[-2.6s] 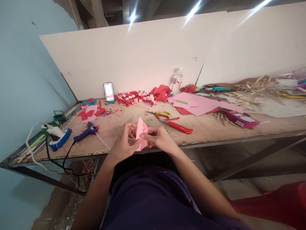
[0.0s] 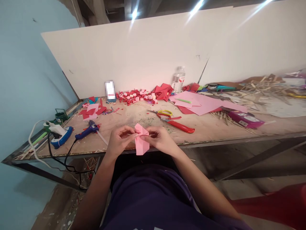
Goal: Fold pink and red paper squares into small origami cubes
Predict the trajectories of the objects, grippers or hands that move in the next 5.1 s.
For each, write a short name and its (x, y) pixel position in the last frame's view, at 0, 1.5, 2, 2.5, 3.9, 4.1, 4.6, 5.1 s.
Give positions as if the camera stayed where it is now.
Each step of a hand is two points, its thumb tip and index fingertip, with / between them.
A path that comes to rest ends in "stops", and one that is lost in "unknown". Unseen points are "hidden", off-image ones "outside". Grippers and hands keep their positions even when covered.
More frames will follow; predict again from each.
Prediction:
pink origami paper: (142, 139) (147, 142) (143, 141) (144, 141) (143, 140) stops
left hand: (139, 134)/(135, 134) (141, 135)/(142, 136) (139, 134)/(140, 135) (140, 135)/(141, 135) (138, 133)/(138, 135) (136, 132)/(137, 134) (136, 131)/(136, 134) (138, 132)/(140, 133)
right hand: (140, 136)/(143, 139) (141, 136)/(144, 138) (139, 138)/(140, 137) (141, 138)/(137, 131) (142, 136)/(139, 130) (142, 134)/(140, 132) (143, 134)/(143, 135) (141, 134)/(141, 134)

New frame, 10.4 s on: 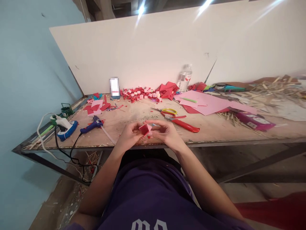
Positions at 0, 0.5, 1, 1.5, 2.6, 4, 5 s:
pink origami paper: (145, 130) (147, 122) (145, 121) (148, 122) (147, 122) (150, 125) (145, 129)
left hand: (151, 131)/(144, 132) (143, 125)/(141, 124) (144, 126)/(141, 126) (146, 128)/(143, 129) (146, 128)/(144, 129) (145, 132)/(147, 131) (145, 128)/(144, 117)
right hand: (148, 133)/(145, 123) (151, 126)/(151, 123) (151, 124)/(153, 122) (145, 130)/(143, 124) (145, 132)/(146, 125) (150, 126)/(152, 121) (147, 127)/(146, 126)

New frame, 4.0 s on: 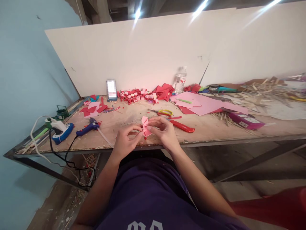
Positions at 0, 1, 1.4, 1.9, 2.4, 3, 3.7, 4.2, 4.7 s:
pink origami paper: (146, 127) (141, 130) (140, 130) (143, 129) (145, 129) (142, 130) (146, 129) (145, 131) (141, 130)
left hand: (141, 133)/(143, 133) (141, 129)/(140, 119) (140, 128)/(139, 121) (141, 129)/(139, 123) (144, 131)/(145, 132) (143, 129)/(137, 129) (143, 130)/(143, 129) (143, 132)/(143, 131) (140, 129)/(141, 128)
right hand: (146, 128)/(148, 122) (143, 128)/(142, 128) (141, 133)/(140, 130) (146, 128)/(142, 130) (145, 128)/(144, 128) (141, 133)/(141, 131) (145, 129)/(144, 131) (144, 130)/(142, 132) (144, 130)/(143, 129)

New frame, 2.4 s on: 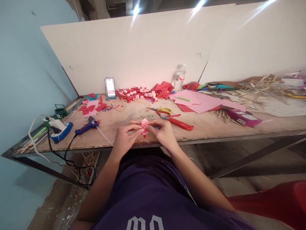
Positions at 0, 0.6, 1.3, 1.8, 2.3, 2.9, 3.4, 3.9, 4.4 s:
left hand: (144, 129)/(144, 129) (142, 126)/(136, 127) (142, 128)/(142, 127) (143, 130)/(143, 129) (140, 127)/(140, 126) (142, 129)/(141, 130) (143, 129)/(143, 131) (141, 129)/(142, 130) (141, 127)/(139, 128)

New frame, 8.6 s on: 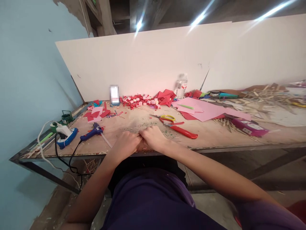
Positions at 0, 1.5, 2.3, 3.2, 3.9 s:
pink origami paper: hidden (137, 134) (134, 131) stops
left hand: (136, 141)/(140, 142) (136, 137)/(136, 131) (135, 134)/(133, 129) stops
right hand: (143, 138)/(143, 138) (142, 133)/(137, 132) (139, 135)/(136, 134) stops

